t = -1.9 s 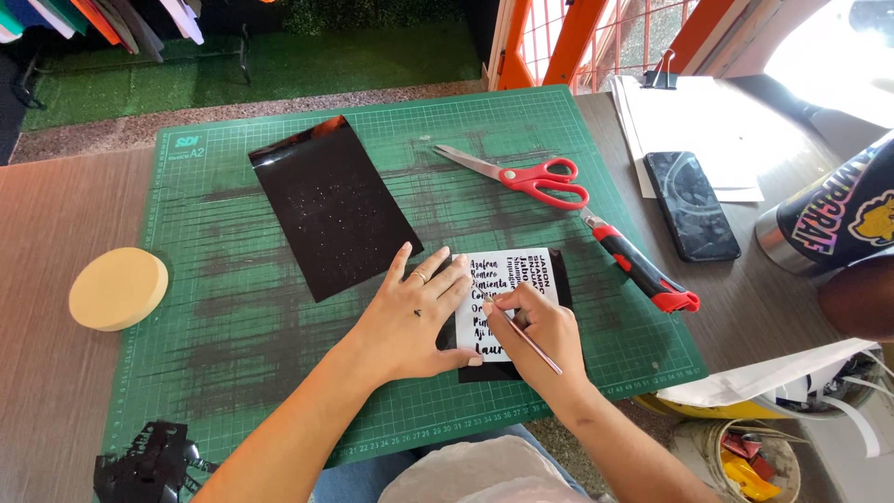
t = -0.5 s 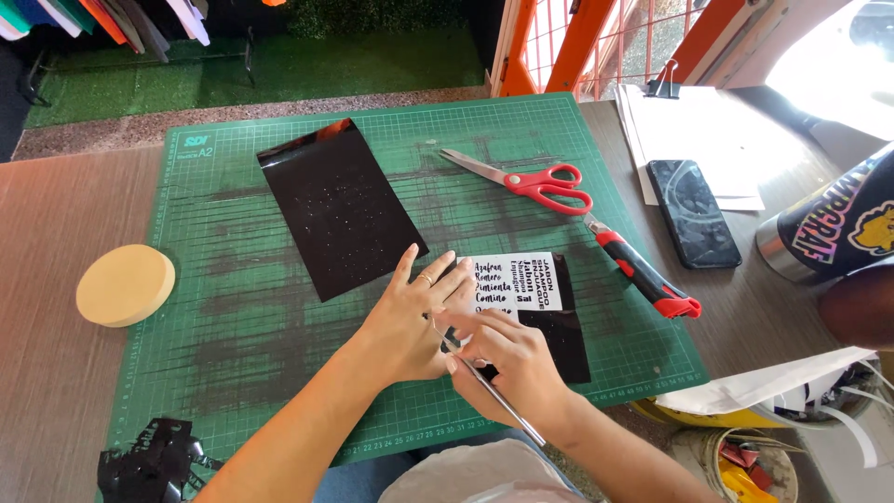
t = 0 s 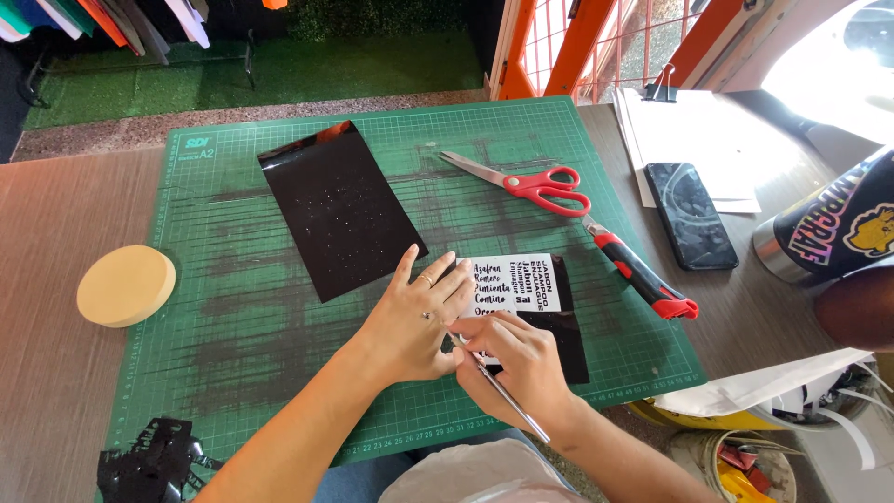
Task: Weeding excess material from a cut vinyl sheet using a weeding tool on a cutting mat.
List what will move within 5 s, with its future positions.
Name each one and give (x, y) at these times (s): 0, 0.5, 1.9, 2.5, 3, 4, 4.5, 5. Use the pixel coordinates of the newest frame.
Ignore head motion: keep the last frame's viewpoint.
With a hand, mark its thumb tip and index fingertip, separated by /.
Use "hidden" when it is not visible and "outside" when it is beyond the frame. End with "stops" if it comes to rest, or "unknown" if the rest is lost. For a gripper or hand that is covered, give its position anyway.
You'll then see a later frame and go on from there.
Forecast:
thin metal weeding tool: (493, 381) (559, 346) (553, 366) (546, 372) (550, 375) (488, 378) (572, 359) (555, 372)
left hand: (465, 351)/(470, 284) (475, 366)/(469, 286) (481, 367)/(472, 280) (480, 367)/(473, 281) (480, 367)/(472, 281) (469, 350)/(472, 284) (480, 367)/(474, 283) (479, 367)/(474, 280)
right hand: (462, 349)/(472, 351) (524, 325)/(525, 322) (514, 340)/(528, 355) (513, 349)/(519, 355) (510, 348)/(518, 355) (462, 366)/(461, 358) (531, 333)/(529, 332) (520, 350)/(538, 359)

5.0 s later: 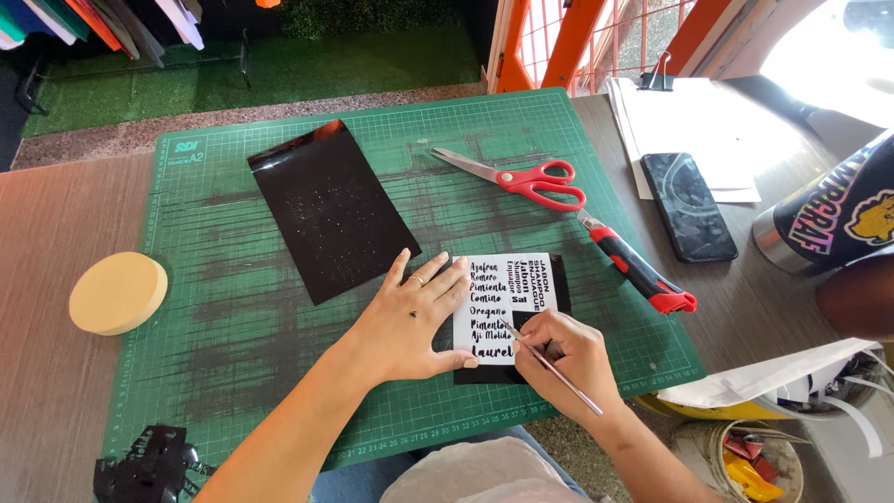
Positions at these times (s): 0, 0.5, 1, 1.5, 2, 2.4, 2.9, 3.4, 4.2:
thin metal weeding tool: (552, 367) (544, 376) (556, 360) (556, 367) (563, 365) (562, 367) (555, 376) (565, 361) (493, 383)
right hand: (516, 346)/(534, 355) (512, 348)/(533, 364) (520, 340)/(535, 352) (517, 345)/(534, 356) (527, 343)/(543, 354) (527, 345)/(541, 356) (524, 349)/(540, 364) (529, 336)/(544, 350) (463, 364)/(467, 363)

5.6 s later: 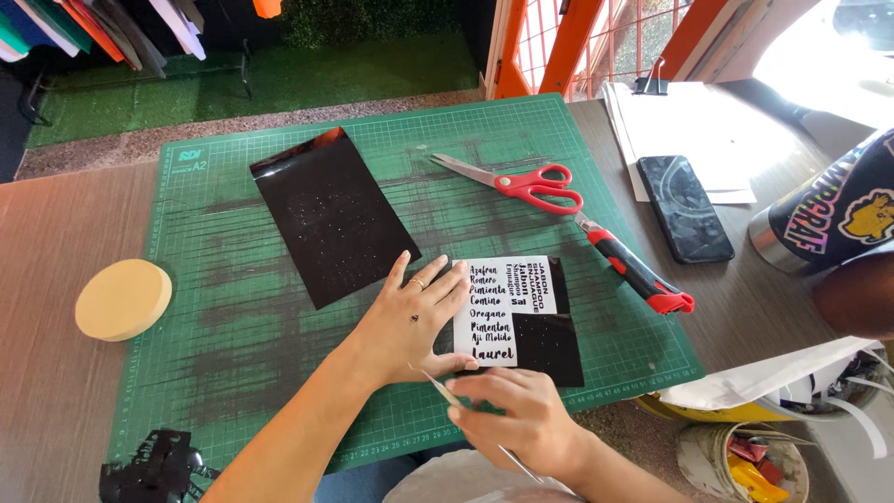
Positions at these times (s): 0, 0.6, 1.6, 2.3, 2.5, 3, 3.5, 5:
thin metal weeding tool: (479, 423) (539, 384) (542, 374) (490, 381) (510, 378) (557, 386) (562, 390) (565, 386)
right hand: (457, 411)/(462, 416) (506, 361)/(511, 363) (501, 349)/(518, 363) (449, 362)/(459, 366) (465, 355)/(473, 351) (520, 361)/(533, 371) (529, 361)/(544, 376) (527, 357)/(545, 373)

